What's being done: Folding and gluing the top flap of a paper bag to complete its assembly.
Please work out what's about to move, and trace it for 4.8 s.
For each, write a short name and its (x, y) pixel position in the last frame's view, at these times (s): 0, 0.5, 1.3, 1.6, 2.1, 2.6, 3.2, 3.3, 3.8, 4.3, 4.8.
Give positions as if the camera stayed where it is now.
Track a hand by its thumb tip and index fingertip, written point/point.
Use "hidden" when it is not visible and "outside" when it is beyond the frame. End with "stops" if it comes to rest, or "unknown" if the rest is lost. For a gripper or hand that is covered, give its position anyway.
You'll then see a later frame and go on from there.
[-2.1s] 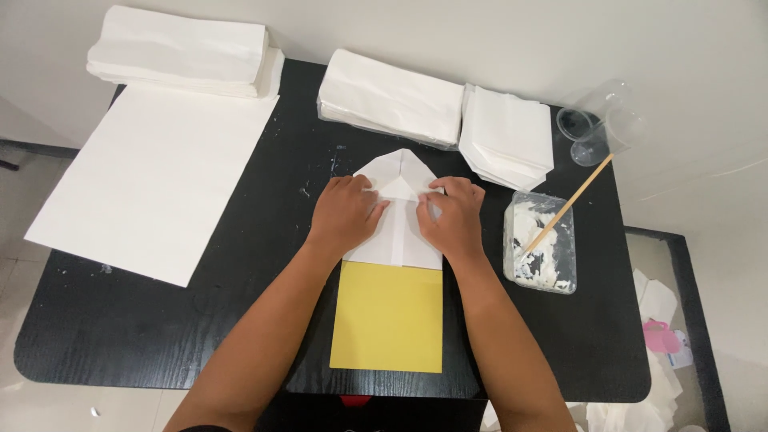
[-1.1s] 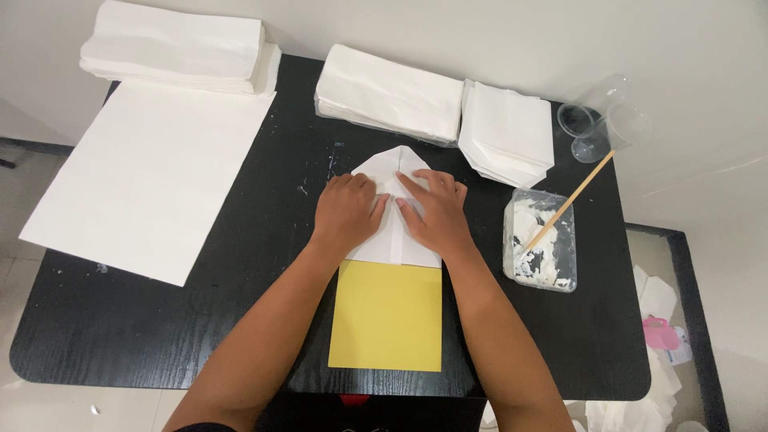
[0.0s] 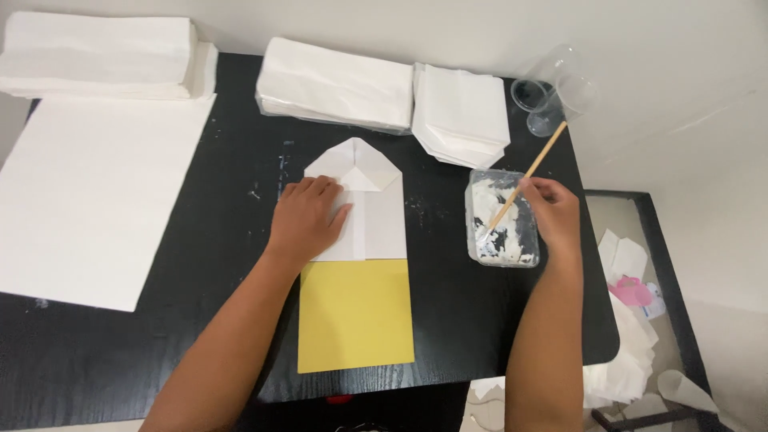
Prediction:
wooden glue brush: (523, 182) (557, 181) (619, 178) (609, 175) (621, 181) (602, 172) (612, 177) (614, 175) (633, 184) (622, 182) (616, 193)
left hand: (346, 208)/(339, 191) (348, 206)/(339, 190) (348, 207)/(339, 190) (349, 206)/(340, 189) (348, 207)/(340, 188) (348, 207)/(339, 190) (349, 207)/(339, 187) (349, 207)/(338, 186) (349, 207)/(338, 187) (348, 209)/(340, 189) (347, 192)/(332, 151)
right hand: (522, 181)/(530, 182) (548, 182)/(548, 175) (592, 183)/(595, 173) (580, 183)/(588, 175) (589, 189)/(593, 176) (574, 185)/(574, 173) (587, 183)/(589, 178) (589, 183)/(591, 177) (611, 186)/(612, 184) (602, 186)/(609, 176) (610, 192)/(619, 183)

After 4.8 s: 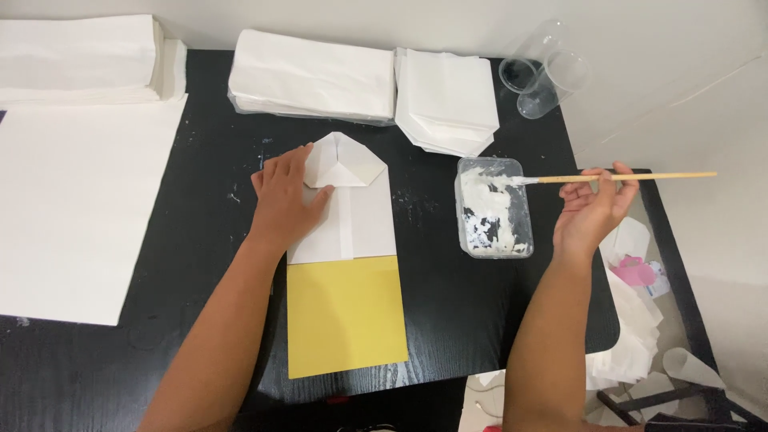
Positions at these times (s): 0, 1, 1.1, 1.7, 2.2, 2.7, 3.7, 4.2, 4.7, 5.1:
white paper bag: (341, 202) (350, 231) (350, 228) (341, 227) stops
yellow cardboard template: (343, 270) (355, 298) (355, 299) (349, 299) stops
wooden glue brush: (610, 178) (609, 184) (606, 183) (415, 156) (404, 161) (408, 164) (412, 157) stops
left hand: (328, 190)/(310, 148) (365, 230)/(357, 190) (371, 227)/(358, 182) stops
right hand: (604, 176)/(614, 165) (601, 174)/(618, 169) (597, 174)/(619, 167) (380, 155)/(394, 147) (368, 160)/(379, 156) (368, 163)/(378, 156) (373, 157)/(384, 152) (375, 153)/(388, 150) stops

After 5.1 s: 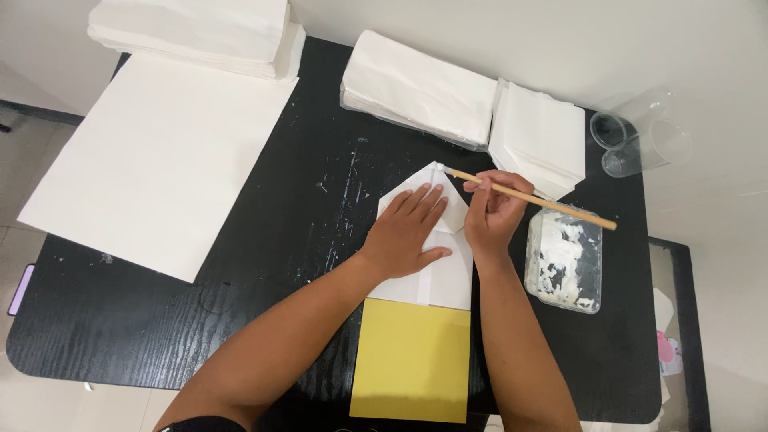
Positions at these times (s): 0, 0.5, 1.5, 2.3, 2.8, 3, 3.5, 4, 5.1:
wooden glue brush: (524, 196) (516, 206) (525, 199) (525, 199) (540, 199) (539, 191) (547, 196) (535, 201) (553, 206)
right hand: (486, 180)/(497, 179) (477, 187)/(488, 184) (488, 183)/(502, 179) (488, 183)/(503, 178) (501, 183)/(513, 179) (500, 177)/(511, 175) (509, 182)/(519, 181) (498, 184)/(512, 178) (514, 194)/(526, 186)

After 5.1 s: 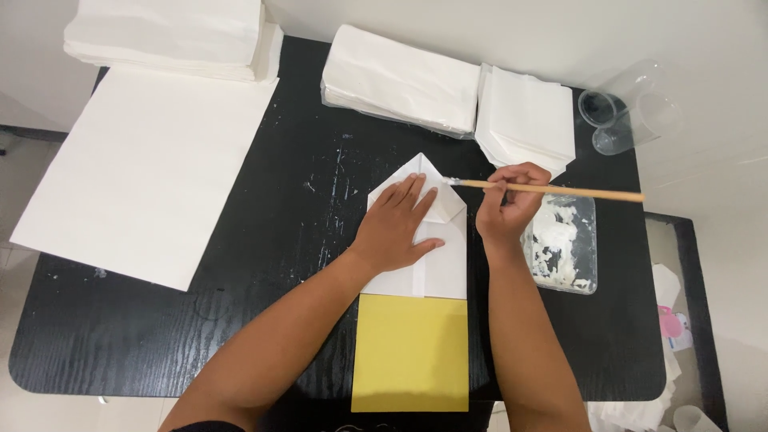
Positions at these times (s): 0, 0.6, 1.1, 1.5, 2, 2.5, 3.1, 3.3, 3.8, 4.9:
wooden glue brush: (541, 190) (637, 196) (679, 233) (603, 211) (590, 207) stops
left hand: (446, 242)/(435, 192) (446, 245)/(435, 193) (445, 244)/(439, 193) (449, 246)/(440, 196) (442, 224)/(435, 175) (420, 208)/(399, 155) (419, 209)/(401, 155) (418, 209)/(401, 155) (415, 211)/(415, 173) (417, 218)/(417, 207)
right hand: (502, 180)/(513, 170) (590, 179)/(618, 160) (647, 239)/(675, 234) (583, 223)/(619, 211) (533, 190)/(545, 181) (424, 200)/(443, 172) (417, 200)/(435, 173) (418, 201)/(434, 177) (424, 206)/(432, 181) (437, 219)/(425, 206)

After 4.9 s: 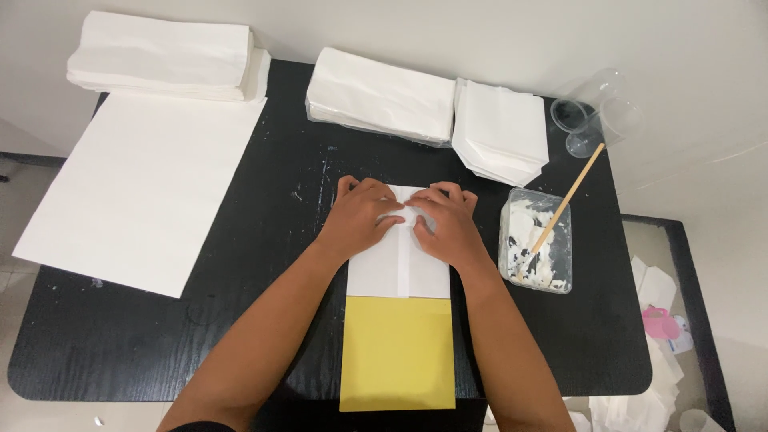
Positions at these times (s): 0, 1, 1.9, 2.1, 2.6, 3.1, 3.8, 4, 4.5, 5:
left hand: (400, 220)/(400, 210) (395, 219)/(384, 195) (397, 222)/(399, 213) (396, 222)/(394, 213) (393, 225)/(388, 199) (390, 221)/(377, 193) (391, 222)/(389, 200) (392, 222)/(384, 193) (388, 223)/(383, 201) (391, 223)/(389, 203)
right hand: (420, 221)/(408, 209) (422, 218)/(408, 205) (427, 217)/(411, 207) (427, 217)/(413, 211) (424, 219)/(413, 205) (436, 211)/(426, 195) (420, 225)/(404, 217) (423, 221)/(408, 209) (415, 217)/(414, 202) (413, 221)/(409, 207)

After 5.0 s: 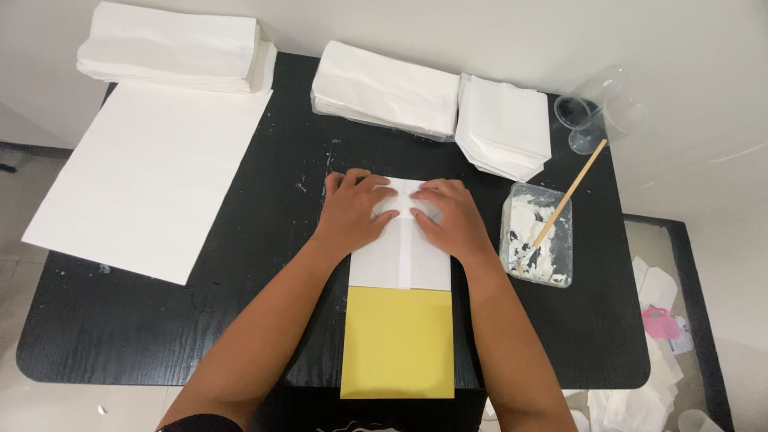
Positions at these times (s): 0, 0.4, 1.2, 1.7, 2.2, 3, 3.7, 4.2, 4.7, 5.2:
white paper bag: (401, 234) (400, 234) (390, 259) (451, 198) (439, 159) (426, 163) (554, 128) (523, 105) (502, 114) hidden
yellow cardboard template: (400, 298) (400, 298) (380, 330) (374, 235) (350, 165) (338, 165) (279, 96) (284, 90) (304, 99) (392, 145)
left hand: (394, 214)/(392, 195) (393, 223)/(382, 172) (392, 200)/(386, 169) (228, 154)/(318, 132) (285, 173)/(282, 158) (268, 169)/(270, 161) (192, 150)/(188, 127) (212, 139)/(221, 136) (231, 142)/(239, 142) (320, 186)/(328, 175)
right hand: (415, 212)/(412, 199) (411, 229)/(416, 184) (407, 210)/(408, 200) (526, 168)/(524, 168) (511, 172)/(524, 177) (492, 174)/(490, 181) (617, 178)/(632, 173) (542, 128)/(552, 128) (512, 121)/(517, 139) (442, 172)/(443, 152)

